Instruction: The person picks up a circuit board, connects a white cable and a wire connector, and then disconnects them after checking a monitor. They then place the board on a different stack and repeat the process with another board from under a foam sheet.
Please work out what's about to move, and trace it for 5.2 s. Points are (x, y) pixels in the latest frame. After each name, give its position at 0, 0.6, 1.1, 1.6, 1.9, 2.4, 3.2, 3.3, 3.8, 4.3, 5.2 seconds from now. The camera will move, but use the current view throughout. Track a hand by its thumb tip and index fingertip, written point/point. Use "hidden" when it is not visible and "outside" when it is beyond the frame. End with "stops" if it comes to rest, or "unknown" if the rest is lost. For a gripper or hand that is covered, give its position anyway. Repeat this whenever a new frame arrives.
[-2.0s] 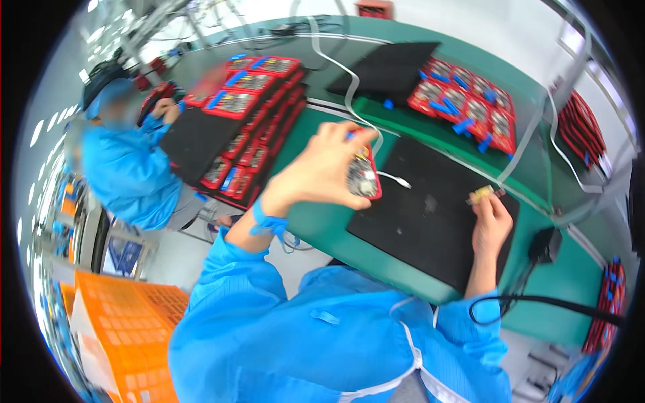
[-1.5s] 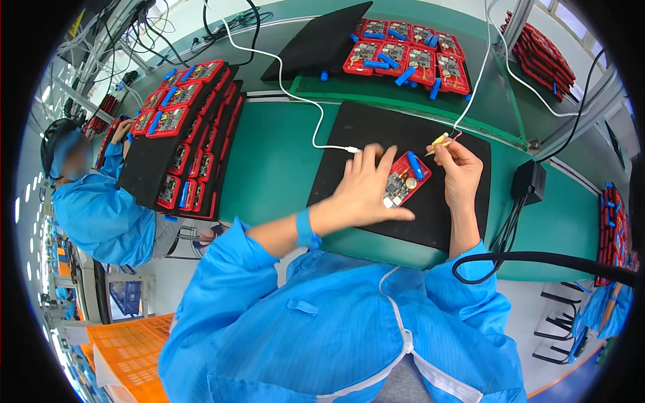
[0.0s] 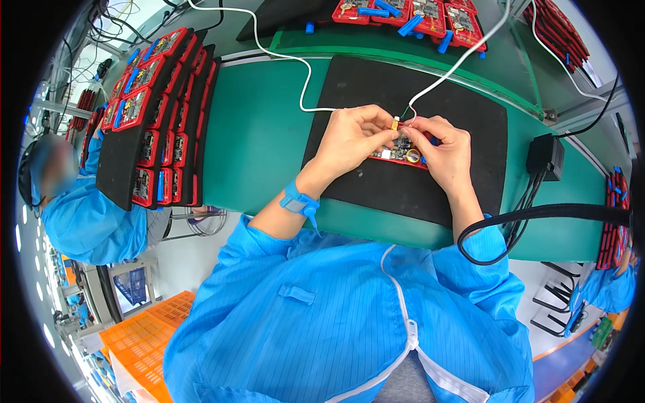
white USB cable: (324, 110) (324, 110) (324, 110) (324, 110) (324, 110) (324, 110) (324, 110) (324, 110) (324, 110) (351, 124) (355, 134)
yellow wire connector with white lead: (396, 124) (398, 124) (399, 126) (400, 131) (399, 129) (401, 130) (401, 131) (403, 131) (402, 128) (407, 128) (409, 130)
left hand: (395, 134)/(395, 130) (395, 135)/(393, 128) (392, 135)/(391, 127) (398, 137)/(395, 133) (398, 136)/(396, 131) (397, 138)/(395, 133) (398, 139)/(396, 133) (397, 139)/(395, 133) (392, 137)/(390, 132) (343, 123)/(343, 119) (356, 135)/(357, 127)

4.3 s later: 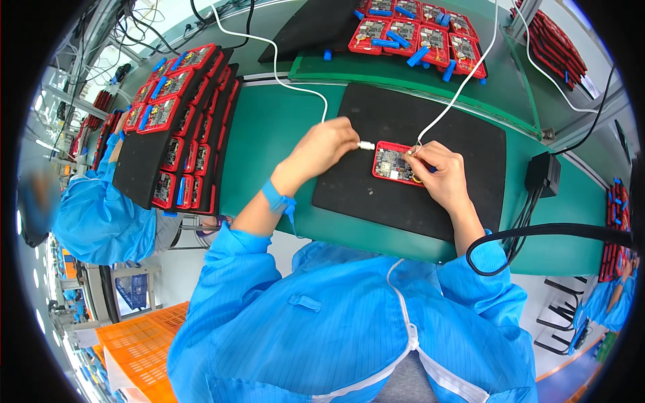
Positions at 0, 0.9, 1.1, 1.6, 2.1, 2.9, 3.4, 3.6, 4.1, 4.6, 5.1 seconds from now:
white USB cable: (365, 145) (369, 154) (369, 156) (365, 148) (370, 157) (369, 158) (369, 154) (370, 160) (405, 145) (404, 150) (404, 151)
left hand: (355, 146)/(356, 142) (368, 157)/(369, 150) (369, 157)/(369, 151) (369, 155)/(364, 152) (370, 154)/(370, 147) (372, 158)/(373, 149) (371, 156)/(371, 148) (371, 161)/(370, 154) (404, 155)/(405, 142) (401, 155)/(402, 147) (400, 160)/(402, 150)

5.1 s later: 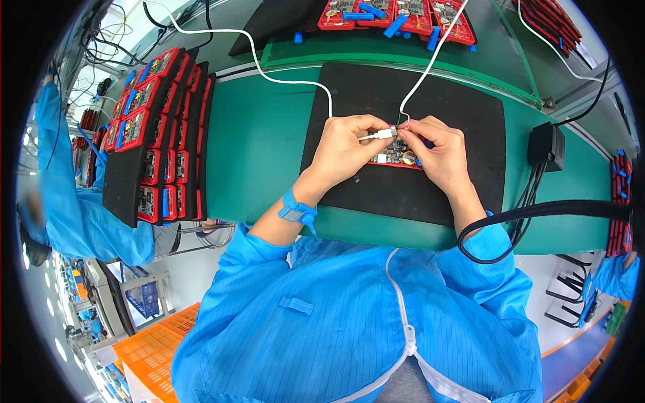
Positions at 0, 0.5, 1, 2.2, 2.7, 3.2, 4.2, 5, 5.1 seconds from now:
white USB cable: (385, 134) (385, 134) (386, 134) (388, 141) (354, 126) (354, 136) stops
left hand: (386, 141)/(389, 130) (387, 141)/(389, 130) (389, 139)/(391, 129) (381, 140)/(387, 134) (355, 132)/(350, 121) (348, 141)/(353, 129) (352, 144)/(355, 135) (355, 141)/(357, 135) (355, 138)/(357, 132)
right hand: (402, 134)/(402, 124) (401, 135)/(402, 127) (401, 136)/(401, 127) (399, 140)/(399, 132) (397, 139)/(399, 135) (398, 139)/(400, 134) (398, 141)/(401, 140) (393, 142)/(396, 138) (392, 138)/(395, 133)

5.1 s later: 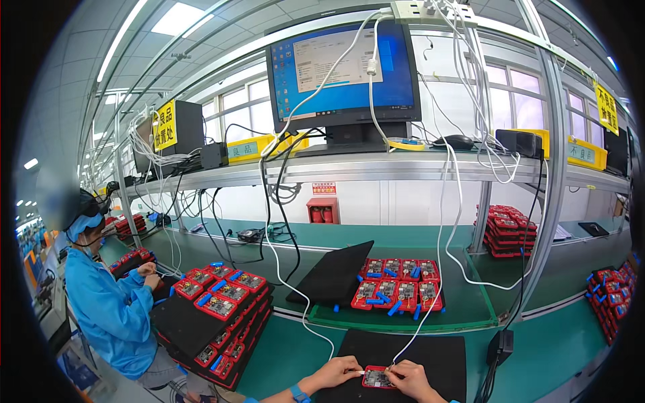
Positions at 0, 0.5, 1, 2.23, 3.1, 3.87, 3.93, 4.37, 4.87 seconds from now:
white USB cable: (360, 373) (360, 372) (361, 370) (377, 366) (379, 370) stops
left hand: (361, 374)/(363, 371) (361, 374)/(364, 370) (363, 374)/(364, 369) (387, 371)/(388, 367) stops

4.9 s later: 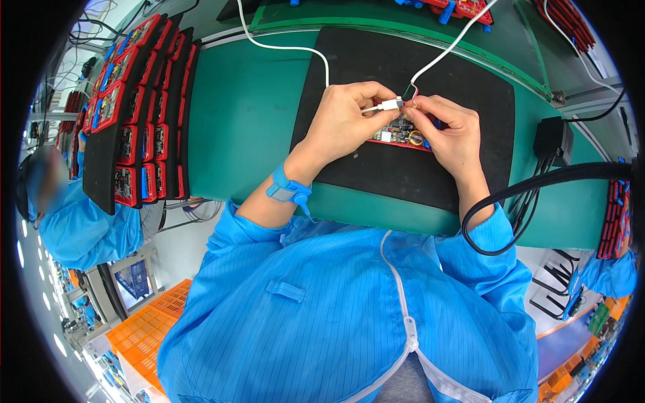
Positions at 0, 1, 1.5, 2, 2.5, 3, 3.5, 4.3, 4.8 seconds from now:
white USB cable: (390, 104) (392, 108) (391, 108) (395, 112) (394, 111) (356, 85) (352, 111) stops
left hand: (391, 114)/(393, 103) (398, 114)/(395, 105) (394, 115)/(394, 105) (399, 116)/(398, 107) (394, 114)/(394, 105) (359, 95)/(360, 82) (343, 115)/(347, 105) (345, 117)/(351, 104) (345, 119)/(353, 108)

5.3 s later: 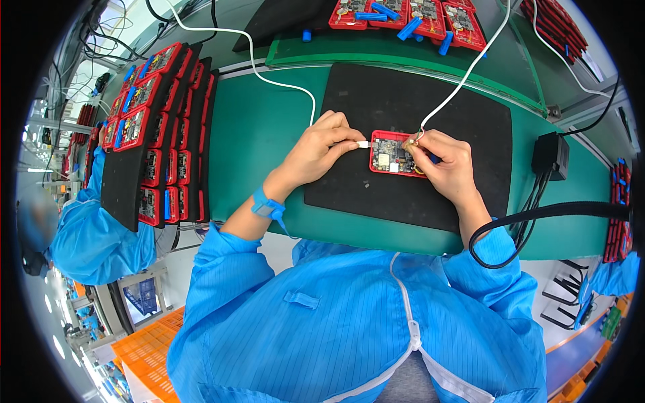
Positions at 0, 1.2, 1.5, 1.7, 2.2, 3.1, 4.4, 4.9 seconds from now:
white USB cable: (363, 144) (366, 132) (365, 152) (365, 145) (364, 141) (361, 137) (409, 144) (408, 146)
yellow wire connector with white lead: (413, 140) (416, 127) (411, 148) (412, 143) (411, 140) (422, 123) (428, 143) (427, 145)
left hand: (354, 147)/(362, 139) (364, 138)/(365, 131) (365, 153)/(365, 146) (366, 148)/(367, 140) (366, 145)/(368, 136) (370, 144)/(371, 134) (409, 152)/(412, 143) (408, 154)/(410, 140)
right hand: (411, 148)/(411, 141) (412, 137)/(413, 131) (407, 155)/(409, 152) (409, 153)/(409, 146) (409, 147)/(409, 141) (417, 132)/(422, 132) (429, 141)/(429, 133) (427, 143)/(429, 135)

